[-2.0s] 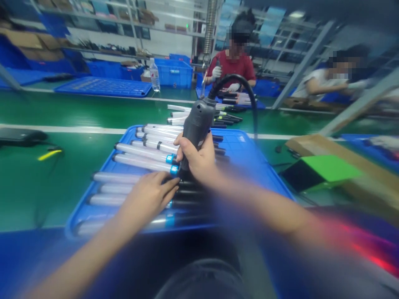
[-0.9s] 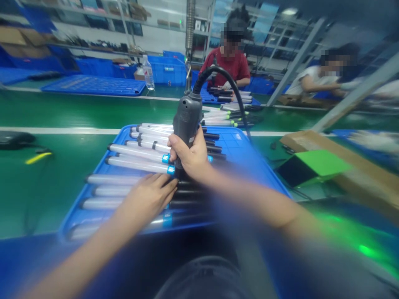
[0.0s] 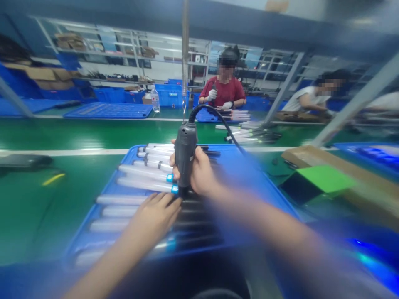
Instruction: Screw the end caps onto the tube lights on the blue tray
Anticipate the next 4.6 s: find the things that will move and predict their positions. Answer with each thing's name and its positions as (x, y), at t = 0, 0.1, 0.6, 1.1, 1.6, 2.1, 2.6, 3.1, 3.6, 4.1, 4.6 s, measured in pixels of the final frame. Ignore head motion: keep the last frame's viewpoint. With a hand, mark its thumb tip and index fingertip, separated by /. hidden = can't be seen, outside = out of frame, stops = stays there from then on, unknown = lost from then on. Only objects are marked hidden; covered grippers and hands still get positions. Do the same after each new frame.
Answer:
dark grey electric screwdriver: (185, 156) (185, 158) (195, 143) (212, 127) (201, 126) stops
tube light with black handle: (159, 201) (158, 203) (162, 203) (157, 203) (160, 203) (157, 201) (127, 133) (140, 138) (146, 136) (148, 137) (139, 139)
left hand: (177, 207)/(180, 202) (178, 207)/(181, 202) (181, 208)/(182, 202) (179, 205)/(179, 199) (169, 204)/(174, 200) (173, 206)/(176, 206) (161, 175)/(164, 166) (142, 163)/(152, 170) (152, 169)/(152, 164) (152, 169)/(151, 162) (149, 166)/(149, 162)
right hand: (195, 145)/(170, 160) (196, 144)/(171, 164) (178, 151)/(183, 152) (199, 172)/(202, 150) (185, 203)/(178, 204) (181, 197)/(177, 194) (162, 178)/(165, 164) (160, 179)/(153, 179) (159, 178)/(162, 176) (159, 180)/(162, 173) (165, 176)/(165, 175)

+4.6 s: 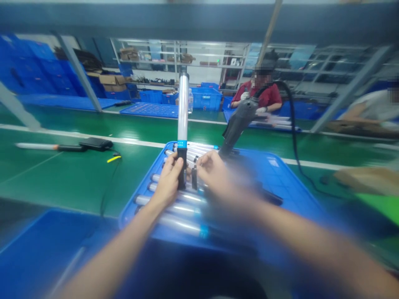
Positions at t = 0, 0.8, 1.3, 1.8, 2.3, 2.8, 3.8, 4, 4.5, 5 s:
tube light with black handle: (183, 133) (188, 134) (179, 108) (194, 134) (223, 131) stops
bunch of tube lights: (192, 215) (192, 215) (192, 215) (192, 215) (188, 206) (187, 209) (186, 208) (187, 203) (137, 142) (194, 136)
left hand: (187, 158)/(184, 155) (197, 164)/(188, 158) (176, 129)/(171, 127) (181, 136)/(180, 130) (169, 232)/(182, 195) (170, 221)/(183, 193) (167, 213)/(188, 194) (167, 204)/(184, 195) (122, 144)/(128, 139) (183, 137)/(187, 134)
right hand: (200, 170)/(200, 168) (203, 166)/(199, 159) (189, 234)/(175, 225) (191, 258)/(174, 252) (223, 194)/(214, 184) (245, 222)/(238, 202) (236, 247)/(230, 207) (239, 240)/(232, 209) (227, 220)/(214, 210) unknown

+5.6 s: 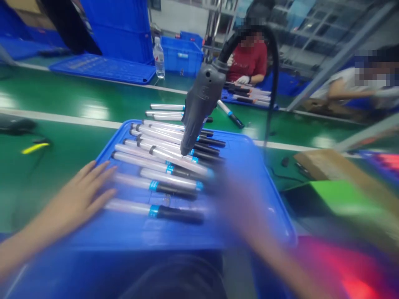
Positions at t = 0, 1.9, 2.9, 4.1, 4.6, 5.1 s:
dark grey electric screwdriver: (201, 104) (201, 104) (201, 104) (254, 176) (258, 179) (258, 173)
tube light with black handle: (148, 210) (168, 207) (168, 214) (162, 215) stops
tube light with black handle: hidden (172, 196) (172, 202) (167, 203) stops
left hand: (110, 188)/(115, 166) (164, 221)/(171, 185) (169, 223)/(179, 195) (181, 222)/(193, 199) stops

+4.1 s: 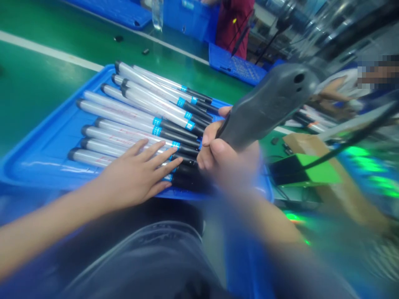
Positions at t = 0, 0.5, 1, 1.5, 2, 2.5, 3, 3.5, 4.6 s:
dark grey electric screwdriver: (259, 112) (261, 116) (261, 114) (261, 102) (282, 95) (286, 98) (281, 100) (263, 104) (262, 98)
tube light with black handle: (147, 173) (147, 172) (146, 172) (148, 174) (141, 173) (124, 180) (123, 180) (124, 182) (129, 186)
tube light with black handle: (153, 162) (153, 162) (153, 162) (153, 161) (148, 163) (135, 169) (132, 170) (134, 171) (140, 171)
left hand: (167, 181)/(182, 162) (168, 181)/(183, 162) (168, 179)/(182, 161) (181, 182)/(191, 161) (184, 182)/(187, 157) (168, 195)/(172, 183) (169, 194)/(173, 181) (171, 194)/(176, 183) (185, 193)/(186, 165)
right hand: (208, 138)/(219, 115) (207, 143)/(220, 126) (209, 138)/(221, 134) (219, 118)/(235, 113) (228, 116)/(240, 107) (228, 128)/(245, 104) (223, 133)/(233, 109) (209, 131)/(216, 127) (213, 118)/(232, 100)

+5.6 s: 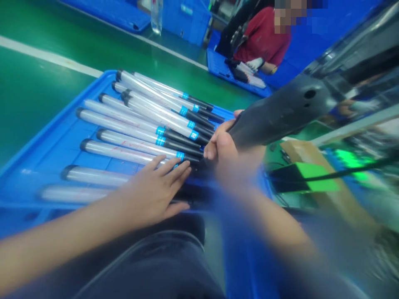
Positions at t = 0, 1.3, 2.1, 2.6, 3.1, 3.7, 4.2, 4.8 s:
dark grey electric screwdriver: (268, 118) (232, 140) (271, 114) (262, 111) (282, 92) (242, 87) (224, 80) (225, 88)
left hand: (189, 203)/(190, 170) (194, 166)/(199, 161) (188, 162)/(185, 161) (187, 162)/(184, 161) (191, 161)/(185, 163) (154, 144)/(157, 144) (162, 153)/(162, 150) (166, 150)/(169, 150)
right hand: (216, 131)/(228, 125) (219, 124)/(219, 135) (229, 120)/(232, 123) (219, 118)/(229, 124) (229, 101)/(242, 96) (202, 98)/(212, 97) (184, 93)/(195, 97) (187, 100)/(203, 95)

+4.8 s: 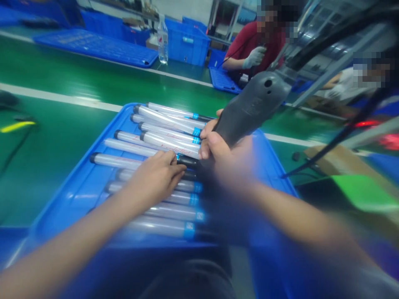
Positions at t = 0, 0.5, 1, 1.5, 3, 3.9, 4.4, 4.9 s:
dark grey electric screwdriver: (244, 115) (239, 115) (231, 113) (245, 101) (225, 101) (299, 109) (315, 102) (306, 107)
left hand: (183, 171)/(186, 170) (183, 171)/(184, 172) (183, 170)/(184, 171) (186, 172)/(189, 169) (189, 170)/(191, 160) (196, 157)/(205, 151) (172, 173)/(194, 165) (173, 173)/(195, 165)
right hand: (206, 131)/(220, 121) (199, 133)/(213, 128) (192, 132)/(207, 127) (204, 119)/(218, 110) (199, 114)/(211, 111) (263, 114)/(274, 113) (258, 119)/(260, 118) (253, 126)/(257, 119)

